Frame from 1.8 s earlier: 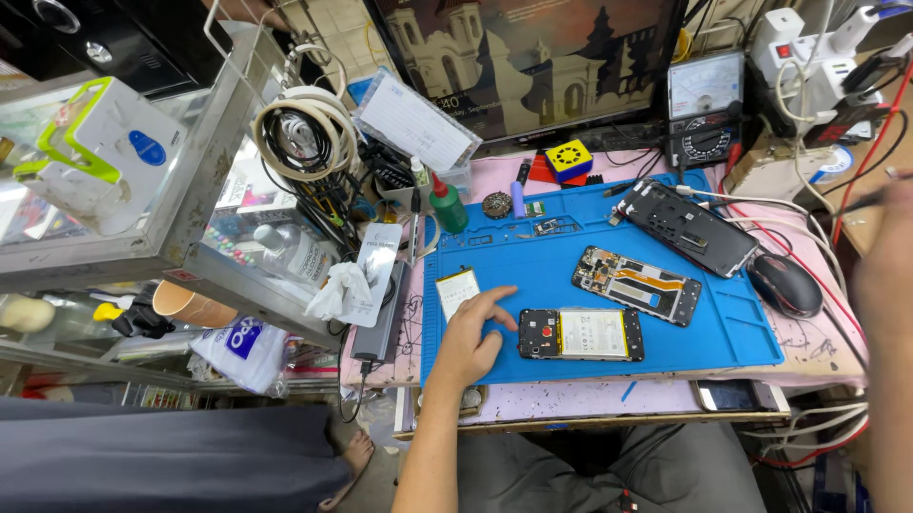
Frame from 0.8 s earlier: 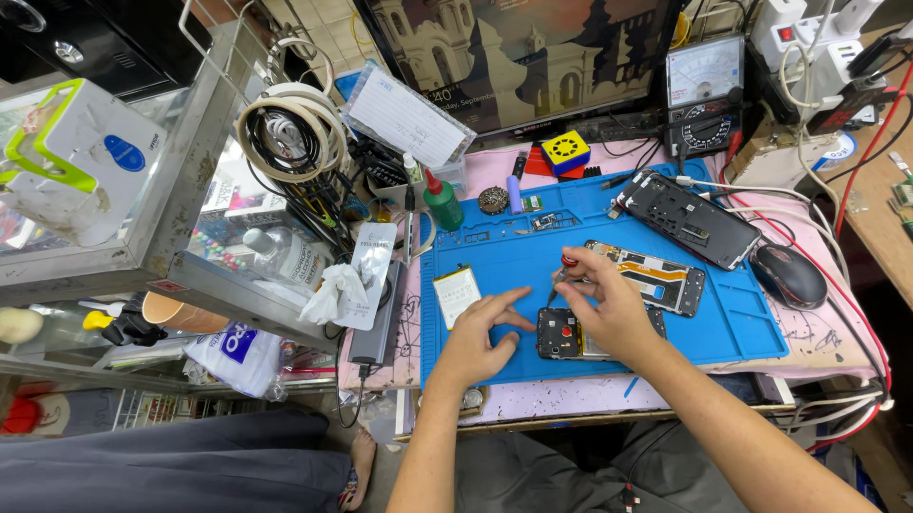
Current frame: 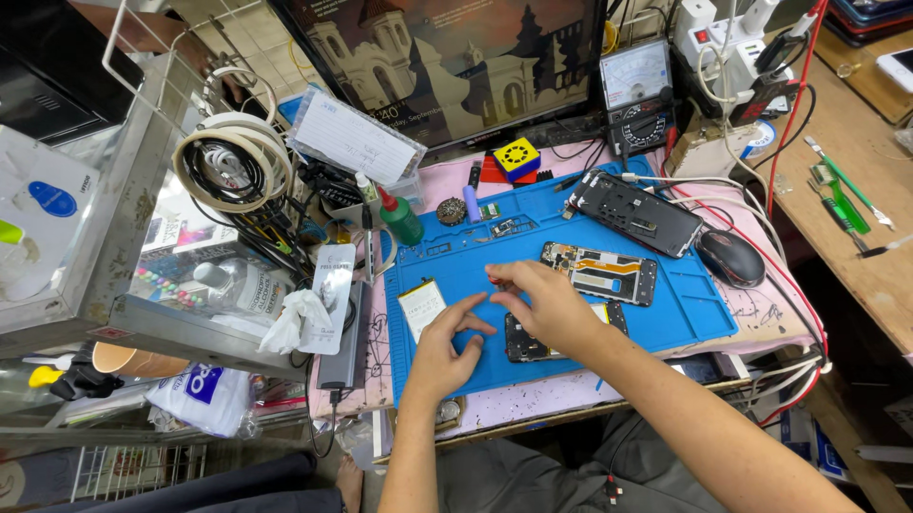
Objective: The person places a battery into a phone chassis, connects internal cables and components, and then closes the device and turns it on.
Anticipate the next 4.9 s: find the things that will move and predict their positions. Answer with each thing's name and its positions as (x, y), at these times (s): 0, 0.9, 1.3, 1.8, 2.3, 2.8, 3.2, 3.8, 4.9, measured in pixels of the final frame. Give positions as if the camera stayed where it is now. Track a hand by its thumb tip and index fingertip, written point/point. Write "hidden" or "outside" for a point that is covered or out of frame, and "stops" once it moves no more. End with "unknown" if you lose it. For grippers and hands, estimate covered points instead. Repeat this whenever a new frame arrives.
phone chassis with red-dot mainboard: (556, 336) (556, 336) (556, 336) (556, 336) (556, 336) (576, 332) stops
red-capped precision screwdriver: (501, 285) (490, 285) (497, 284) (496, 288) (502, 289) (591, 256) (680, 271) (687, 281) (691, 295)
black mainboard cover plate: (522, 341) (522, 341) (522, 341) (522, 341) (522, 341) (522, 341) (525, 335) (526, 334) (484, 298)
left hand: (476, 339)/(484, 292) (511, 298)/(490, 274) (488, 318)/(455, 254) (506, 310)/(487, 270) (507, 307)/(500, 287) (511, 310)/(505, 307) (533, 354)/(517, 301) (529, 346)/(517, 306) (489, 325)/(482, 280)
right hand: (497, 300)/(492, 271) (492, 307)/(491, 280) (501, 297)/(491, 269) (497, 308)/(487, 274) (500, 301)/(491, 267) (578, 268)/(594, 232) (669, 281)/(671, 233) (674, 294)/(676, 251) (584, 377)/(559, 309)

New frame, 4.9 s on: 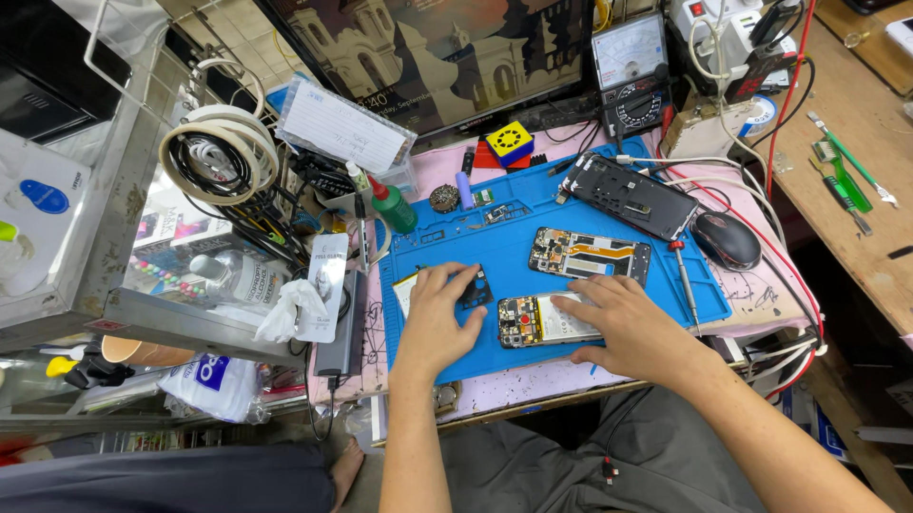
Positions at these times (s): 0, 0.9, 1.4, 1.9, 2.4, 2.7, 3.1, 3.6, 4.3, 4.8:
phone chassis with red-dot mainboard: (556, 319) (553, 327) (551, 300) (546, 311) (552, 317) (552, 320) (552, 323) (556, 321) (556, 320) (566, 316)
white phone battery with yellow edges: (565, 318) (558, 326) (558, 300) (548, 310) (561, 319) (562, 322) (561, 326) (566, 323) (565, 322) (586, 308)
left hand: (481, 315)/(473, 269) (476, 324)/(475, 286) (476, 324)/(473, 285) (503, 347)/(498, 293) (523, 338)/(522, 325) (527, 346)/(518, 319) (518, 315)/(521, 305) (529, 319)/(524, 308) (537, 346)/(523, 309) (551, 348)/(549, 329)
right hand: (577, 364)/(551, 297) (578, 365)/(542, 292) (567, 345)/(546, 267) (566, 346)/(541, 280) (566, 355)/(545, 288) (565, 357)/(544, 288) (566, 359)/(543, 290) (565, 360)/(544, 290) (565, 360)/(544, 287) (583, 362)/(558, 284)

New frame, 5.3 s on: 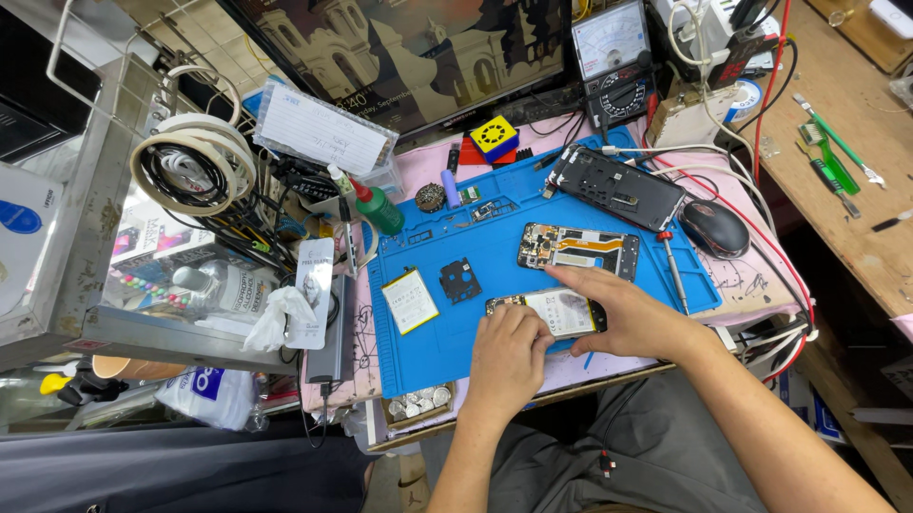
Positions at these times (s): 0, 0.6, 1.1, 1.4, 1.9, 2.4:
left hand: (550, 341)/(545, 337) (520, 357)/(504, 292) (524, 361)/(509, 296) (529, 360)/(509, 288) (530, 370)/(505, 300) (539, 362)/(518, 289)
right hand: (577, 358)/(546, 270) (601, 321)/(604, 287) (601, 322)/(602, 277) (605, 318)/(599, 281) (603, 322)/(596, 288) (615, 316)/(611, 278)

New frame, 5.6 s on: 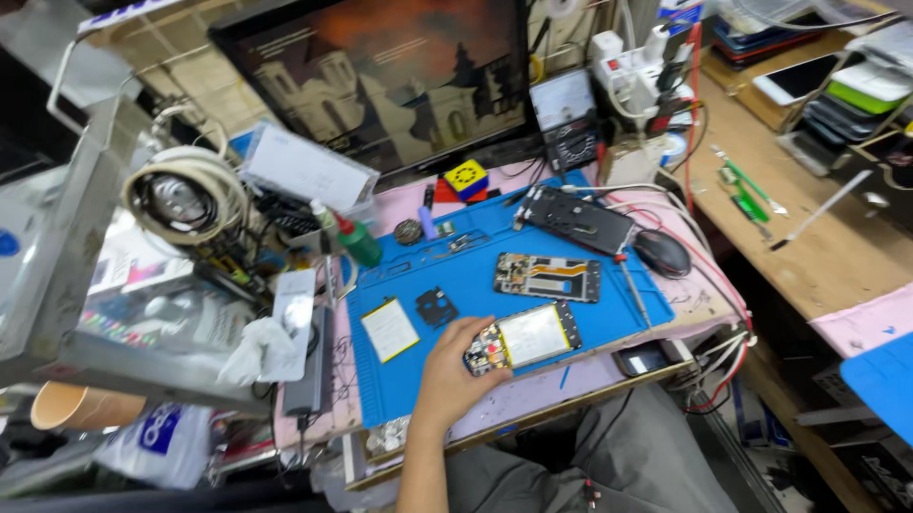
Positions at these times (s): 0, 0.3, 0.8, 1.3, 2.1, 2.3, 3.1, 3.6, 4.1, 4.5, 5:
phone chassis with red-dot mainboard: (522, 339) (493, 354) (497, 356) (500, 355) (494, 357) (489, 359) (493, 356) (495, 357) (501, 357) (464, 360) (484, 362)
white phone battery with yellow edges: (534, 335) (493, 352) (493, 346) (498, 342) (490, 350) (482, 353) (401, 314) (412, 325) stops
yellow-handled pry tool: hidden (587, 324) (523, 312) (514, 314) (520, 343) (523, 354) (400, 289) (391, 318) stops
left hand: (507, 378)/(489, 322) (486, 391)/(461, 351) (486, 395)/(465, 354) (490, 394)/(461, 345) (491, 396)/(463, 339) (491, 397)/(461, 338) (490, 394)/(461, 335) (490, 395)/(460, 334) (480, 397)/(452, 331) (398, 345)/(418, 297) (428, 328)/(459, 293)

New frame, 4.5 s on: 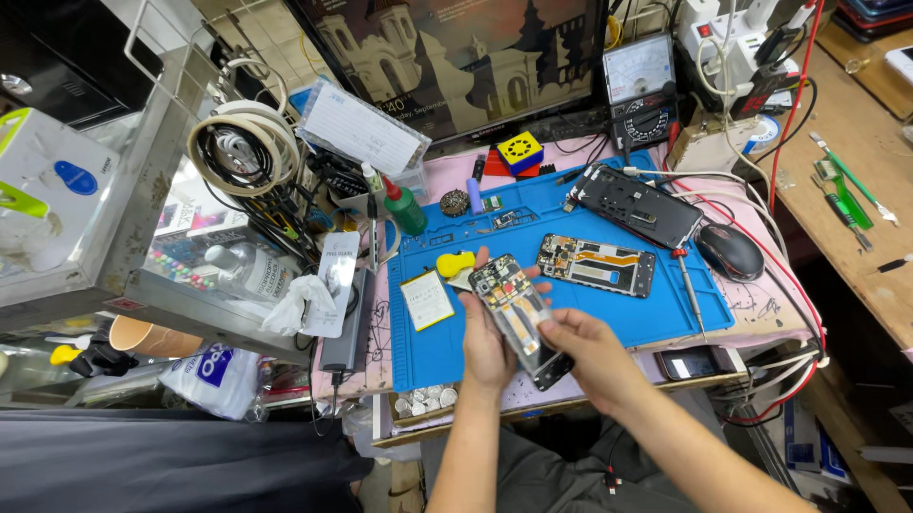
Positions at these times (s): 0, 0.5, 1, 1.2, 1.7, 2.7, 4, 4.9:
phone chassis with red-dot mainboard: (521, 321) (542, 324) (550, 335) (552, 337) (546, 330) (528, 320) (626, 269) (583, 319)
silver-backed phone display panel: hidden hidden hidden hidden hidden hidden (524, 322) (440, 333)
left hand: (459, 292)/(486, 250) (491, 282)/(528, 253) (502, 290)/(542, 268) (505, 295)/(549, 286) (502, 286)/(542, 261) (469, 293)/(498, 255) (515, 307)/(503, 265) (430, 314)/(428, 287)
right hand: (544, 325)/(537, 320) (546, 318)/(549, 305) (539, 322)/(542, 310) (543, 322)/(546, 310) (553, 336)/(547, 329) (535, 390)/(542, 343) (633, 343)/(655, 300) (606, 377)/(607, 335)

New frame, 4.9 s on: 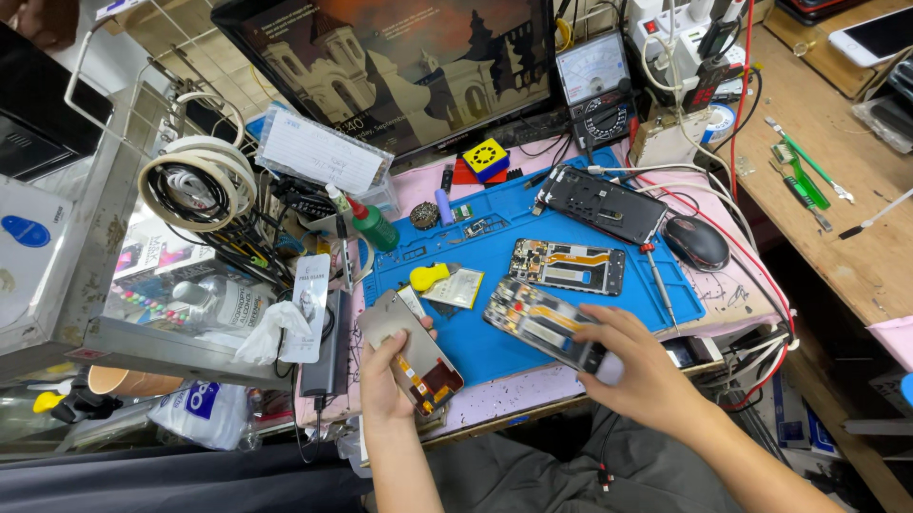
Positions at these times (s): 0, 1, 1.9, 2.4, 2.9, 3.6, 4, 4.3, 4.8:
phone chassis with red-dot mainboard: (546, 325) (429, 317) stops
phone chassis with orange flex cable: (568, 266) (568, 266) (622, 305) (596, 352) (606, 418) (606, 415) (596, 408) (600, 405) (580, 395)
silver-backed phone display panel: (411, 352) (440, 385) (545, 331) (542, 313) stops
left hand: (404, 332)/(400, 304) (435, 361)/(438, 335) (553, 318)/(514, 275) (572, 373)/(570, 320) (582, 405)/(582, 344) (581, 425)/(575, 357) (573, 422)/(562, 358) (580, 421)/(567, 359) (561, 410)/(544, 353)
right hand: (582, 377)/(578, 336) (549, 301)/(545, 258) (594, 344)/(650, 269) (579, 396)/(625, 316) (630, 367)/(606, 362) (633, 352)/(612, 353) (648, 369)/(615, 356) (630, 372)/(612, 363) (650, 377)/(617, 356)

